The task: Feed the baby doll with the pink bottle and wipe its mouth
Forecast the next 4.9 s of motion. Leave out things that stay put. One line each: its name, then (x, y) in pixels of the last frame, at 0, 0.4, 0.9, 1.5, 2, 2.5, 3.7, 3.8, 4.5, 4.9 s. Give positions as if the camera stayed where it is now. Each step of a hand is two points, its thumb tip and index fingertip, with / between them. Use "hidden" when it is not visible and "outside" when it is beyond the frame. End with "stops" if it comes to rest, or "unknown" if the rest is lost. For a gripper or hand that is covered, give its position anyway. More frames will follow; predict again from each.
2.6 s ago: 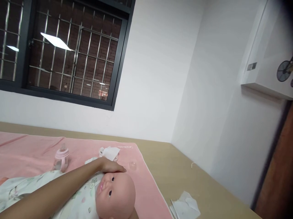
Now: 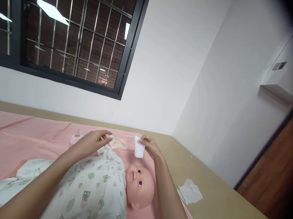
white tissue: (139, 147) (124, 154) (121, 156) (122, 183) (123, 187) (123, 186) (125, 176) (126, 179) (124, 182) (124, 184)
left hand: (113, 138)/(113, 136) (121, 152)/(121, 138) (122, 156)/(122, 154) (129, 175)/(119, 172) (128, 178)/(120, 176) (125, 173)/(120, 174) (123, 166)/(126, 173) (122, 170)/(125, 177) (121, 172)/(121, 175) (126, 178)/(119, 176)
right hand: (139, 140)/(142, 141) (126, 150)/(131, 144) (129, 144)/(130, 140) (135, 147)/(136, 145) (132, 152)/(132, 152) stops

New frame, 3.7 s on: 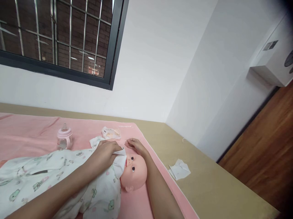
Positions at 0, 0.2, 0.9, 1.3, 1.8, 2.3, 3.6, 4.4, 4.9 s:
white tissue: (119, 163) (120, 166) (118, 169) (118, 170) (118, 171) (119, 167) (120, 166) (107, 140) (103, 132)
left hand: (115, 155)/(118, 161) (114, 158)/(118, 165) (112, 161)/(113, 163) (118, 166)/(112, 164) (118, 162)/(113, 162) (116, 156)/(115, 160) (120, 158)/(116, 161) (109, 138)/(112, 140) (97, 130)/(103, 129)
right hand: (128, 140)/(127, 141) (127, 140)/(127, 141) (128, 140)/(128, 141) (128, 140)/(127, 141) (128, 140)/(128, 141) (128, 140)/(128, 141) (128, 141)/(127, 141) (112, 142)/(111, 135) (107, 133)/(113, 130)

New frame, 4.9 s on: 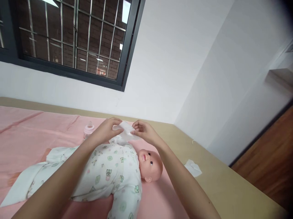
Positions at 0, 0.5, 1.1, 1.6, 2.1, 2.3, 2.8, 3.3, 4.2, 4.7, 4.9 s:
white tissue: (125, 131) (140, 141) (129, 123) (126, 127) (127, 127) (128, 131) stops
pink baby bottle: (89, 131) (89, 131) (89, 132) (89, 133) (89, 132) (90, 132) (91, 132) (98, 125) (130, 135) stops
clear bottle cap: hidden hidden (146, 140) (146, 140) (146, 140) (146, 140) (147, 137) (150, 135) (148, 130) (147, 134) (143, 133)
left hand: (123, 129)/(126, 128) (87, 123)/(85, 118) (87, 133)/(87, 123) (88, 134)/(88, 126) (88, 136)/(91, 129) (89, 136)/(91, 131) (89, 135)/(90, 130) (98, 128)/(97, 114) (127, 142)/(132, 124) (128, 143)/(133, 125) (125, 142)/(130, 128)
right hand: (131, 132)/(134, 129) (146, 136)/(143, 134) (134, 122)/(131, 121) (131, 127)/(127, 124) (132, 127)/(130, 124) (136, 126)/(133, 123) (145, 139)/(147, 133) (146, 134)/(149, 132) (139, 134)/(138, 124) (140, 138)/(138, 130) (138, 137)/(136, 133)

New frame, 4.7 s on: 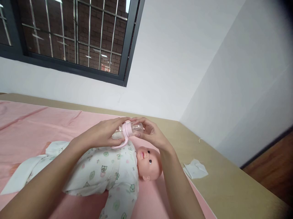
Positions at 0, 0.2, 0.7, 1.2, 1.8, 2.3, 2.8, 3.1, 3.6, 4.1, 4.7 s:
pink baby bottle: (124, 131) (122, 132) (121, 132) (120, 133) (128, 129) (150, 128) (149, 134) stops
clear bottle cap: (138, 129) (136, 129) (134, 130) (132, 131) (139, 124) (155, 121) (153, 126) stops
left hand: (124, 139)/(131, 121) (122, 138)/(128, 123) (120, 138)/(128, 124) (118, 138)/(125, 129) (127, 136)/(131, 120) (120, 131)/(115, 136) (118, 136)/(109, 143) (116, 138)/(110, 145) (100, 135)/(97, 136) (92, 137)/(94, 137) (92, 134)/(90, 135)
right hand: (135, 134)/(134, 125) (134, 133)/(132, 129) (133, 136)/(133, 130) (129, 137)/(130, 130) (135, 130)/(138, 117) (152, 122)/(155, 117) (151, 127)/(152, 122) (148, 127)/(153, 121) unknown

